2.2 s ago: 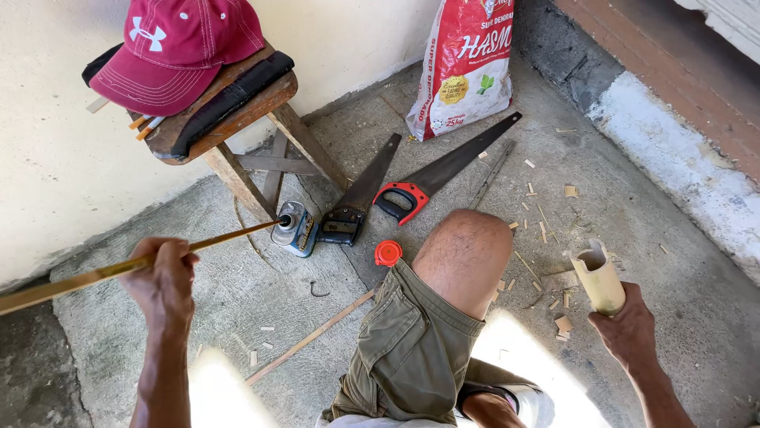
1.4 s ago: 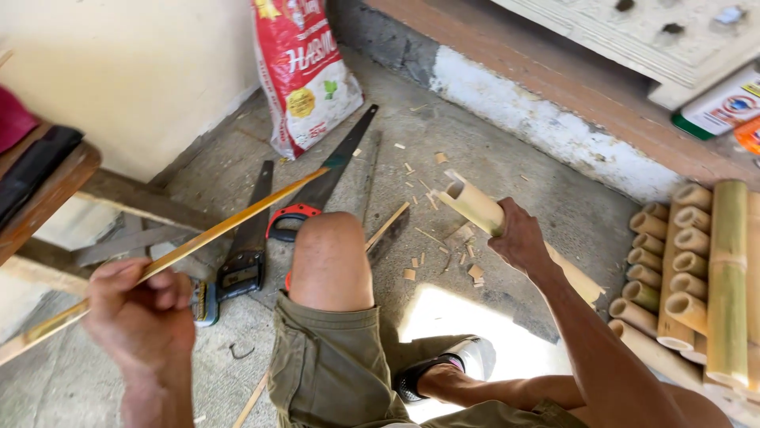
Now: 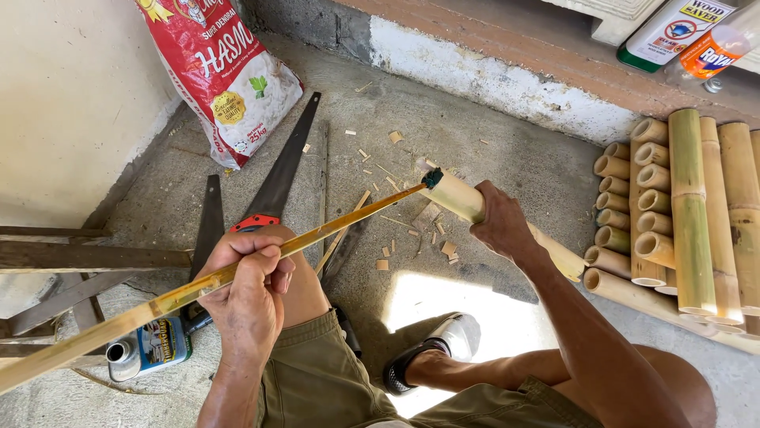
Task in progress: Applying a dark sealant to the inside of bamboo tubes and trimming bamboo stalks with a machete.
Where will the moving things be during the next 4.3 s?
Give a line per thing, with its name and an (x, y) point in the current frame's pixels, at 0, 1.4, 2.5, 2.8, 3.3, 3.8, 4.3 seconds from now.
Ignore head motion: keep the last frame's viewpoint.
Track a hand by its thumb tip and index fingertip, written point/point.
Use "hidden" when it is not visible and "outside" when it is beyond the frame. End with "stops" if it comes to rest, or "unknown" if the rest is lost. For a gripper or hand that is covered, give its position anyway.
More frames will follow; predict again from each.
long bamboo applicator stick with dark swab tip: (220, 281) (211, 263) (215, 264) (219, 270) (213, 271) (213, 260) (191, 259)
pale bamboo tube with notched end: (505, 226) (492, 212) (490, 207) (489, 204) (489, 203) (487, 206) (479, 203)
left hand: (268, 249)/(269, 247) (223, 255)/(228, 250) (258, 241)/(261, 237) (261, 249)/(264, 245) (238, 255)/(242, 249) (239, 240)/(240, 235) (241, 235)/(242, 231)
right hand: (476, 229)/(474, 200) (477, 228)/(485, 190) (476, 227)/(485, 190) (472, 223)/(488, 176) (471, 222)/(487, 175) (474, 229)/(483, 191) (477, 234)/(478, 199)

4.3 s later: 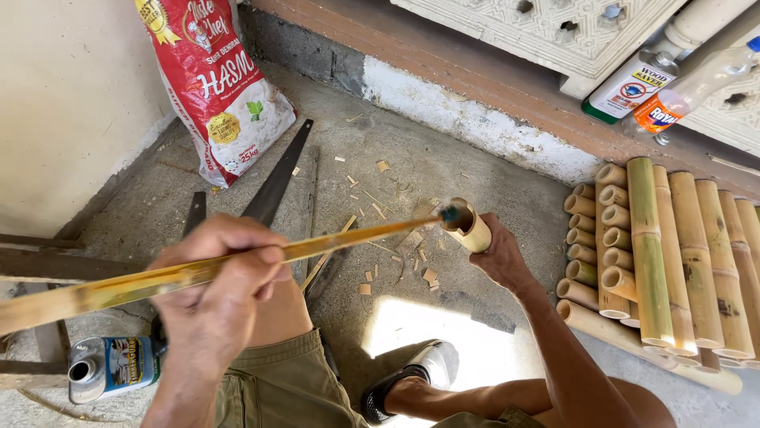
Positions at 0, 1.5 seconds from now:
long bamboo applicator stick with dark swab tip: (226, 266) (92, 255)
left hand: (272, 246)/(274, 243) (94, 237)/(94, 236)

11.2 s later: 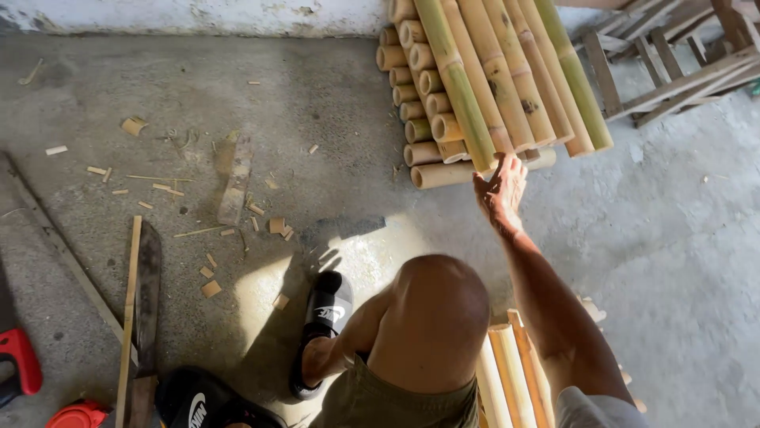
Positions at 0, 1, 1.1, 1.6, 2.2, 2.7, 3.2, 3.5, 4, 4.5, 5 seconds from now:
green-yellow bamboo tube: (452, 71) (486, 137) (473, 160) (426, 133) (357, 160) (363, 175) (349, 193) (341, 197) (347, 199) stops
machete with dark blade: (146, 311) (146, 311) (146, 311) (170, 291) (149, 298) (250, 222) (347, 178) (387, 179) (383, 182) (373, 171) (362, 174)
right hand: (478, 175)/(498, 156) (447, 174)/(471, 150) (452, 165)/(468, 141) (423, 119)/(425, 118) (440, 121)/(454, 93) (430, 139)/(458, 107) (453, 195)/(478, 179) (447, 216)/(470, 201) (452, 219)/(475, 208) stops

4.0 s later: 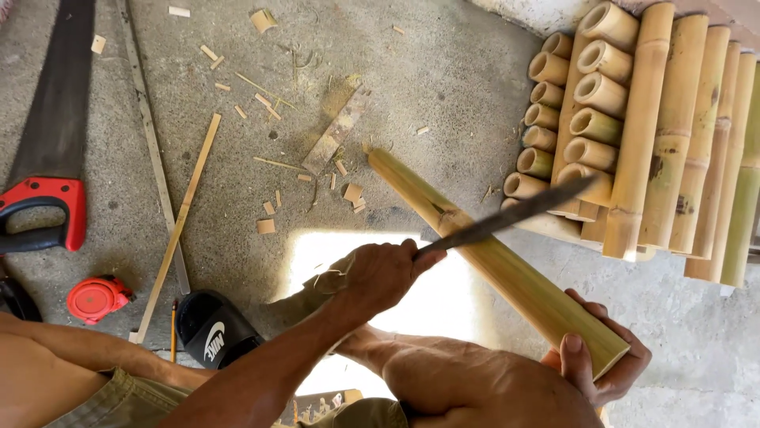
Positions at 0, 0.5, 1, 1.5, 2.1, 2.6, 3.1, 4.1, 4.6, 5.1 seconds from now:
machete with dark blade: (496, 221) (494, 205) (477, 198) (492, 225) (511, 234) (504, 222) (489, 214) (493, 212) (505, 214) (499, 214)
right hand: (581, 326)/(607, 324) (587, 330)/(612, 329) (586, 330)/(614, 329) (581, 334)/(612, 330) (582, 332)/(613, 330) (582, 330)/(612, 330) (577, 330)/(608, 328) (576, 335)/(611, 332) (579, 332)/(619, 326) (565, 337)/(612, 326)

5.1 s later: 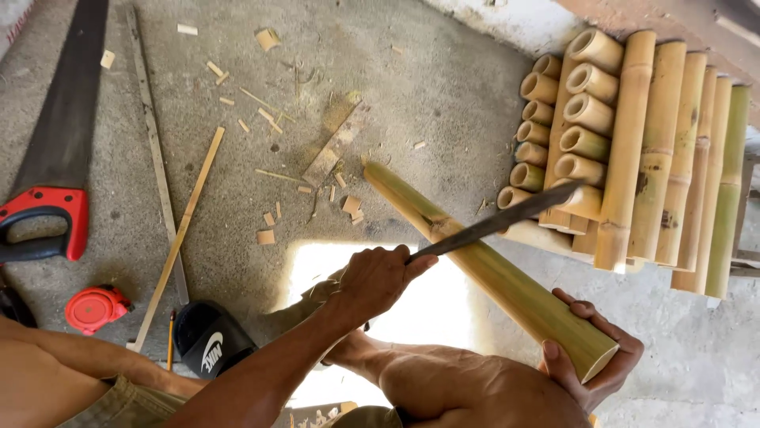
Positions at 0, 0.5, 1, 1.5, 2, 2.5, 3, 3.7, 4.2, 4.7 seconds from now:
green-yellow bamboo tube: (481, 262) (483, 257) (440, 283) (553, 164) (500, 231) (501, 244) (502, 251) (499, 252) stops
machete with dark blade: (489, 225) (475, 207) (409, 169) (409, 172) (450, 200) (496, 211) (488, 210) (463, 203) (499, 220) (481, 209)
left hand: (431, 269)/(402, 280) (426, 263)/(403, 287) (417, 258)/(404, 275) (360, 262)/(353, 268) (402, 250)/(384, 271) (422, 251)/(401, 267) (421, 247)/(401, 260) (416, 247)/(396, 264) (425, 259)/(401, 271) (429, 258)/(403, 270)
right hand: (553, 337)/(596, 326) (567, 330)/(605, 317) (434, 227)/(410, 227) (484, 190)/(495, 164) (562, 247)/(591, 229) (554, 272)/(604, 253) (556, 274)/(601, 257) (558, 279)/(604, 262) (548, 287)/(594, 267) (551, 282)/(600, 262)

